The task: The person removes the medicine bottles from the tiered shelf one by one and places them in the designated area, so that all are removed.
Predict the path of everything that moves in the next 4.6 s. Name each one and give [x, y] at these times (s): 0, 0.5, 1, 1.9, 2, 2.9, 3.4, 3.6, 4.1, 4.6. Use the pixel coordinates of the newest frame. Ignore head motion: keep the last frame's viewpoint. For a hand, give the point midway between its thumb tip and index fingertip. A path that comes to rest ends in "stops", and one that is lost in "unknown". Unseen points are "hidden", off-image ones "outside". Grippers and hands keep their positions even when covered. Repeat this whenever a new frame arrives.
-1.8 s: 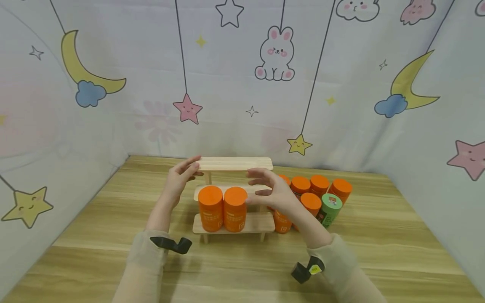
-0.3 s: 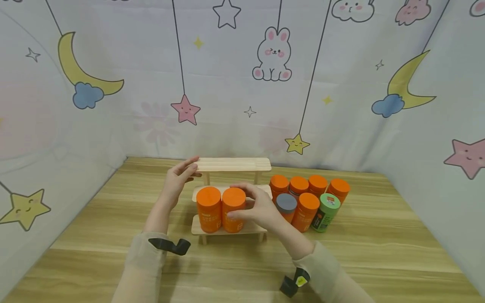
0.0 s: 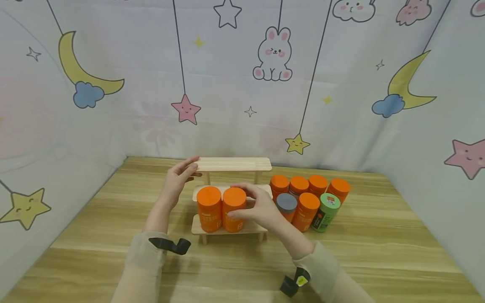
orange bottle with orange cap: [234, 210] [239, 210] [256, 199] [309, 171] [319, 169] [359, 181] [356, 199] [353, 204] [349, 209] [347, 213]
right hand: [226, 197] [231, 198] [248, 186] [304, 158] [313, 157] [352, 170] [349, 187] [346, 191] [342, 199] [339, 204]

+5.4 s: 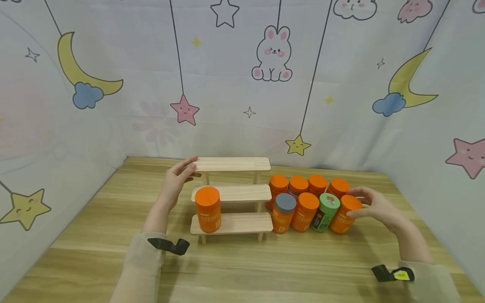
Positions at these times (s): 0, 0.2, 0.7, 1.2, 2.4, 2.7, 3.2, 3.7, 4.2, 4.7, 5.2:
orange bottle with orange cap: [208, 210] [208, 210] [208, 210] [208, 210] [208, 210] [208, 210] [208, 210] [211, 209] [233, 193] [277, 168] [320, 160]
right hand: [339, 201] [342, 195] [332, 174] [300, 158] [203, 192] [197, 198] [200, 199] [203, 198] [226, 182] [270, 158] [312, 149]

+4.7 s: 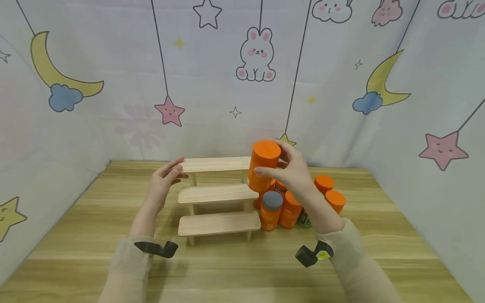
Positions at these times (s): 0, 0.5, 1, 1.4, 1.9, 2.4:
orange bottle with orange cap: [263, 167] [304, 157] [344, 158] [352, 170] [347, 186] [342, 190]
right hand: [255, 156] [295, 147] [335, 149] [343, 161] [339, 177] [334, 184]

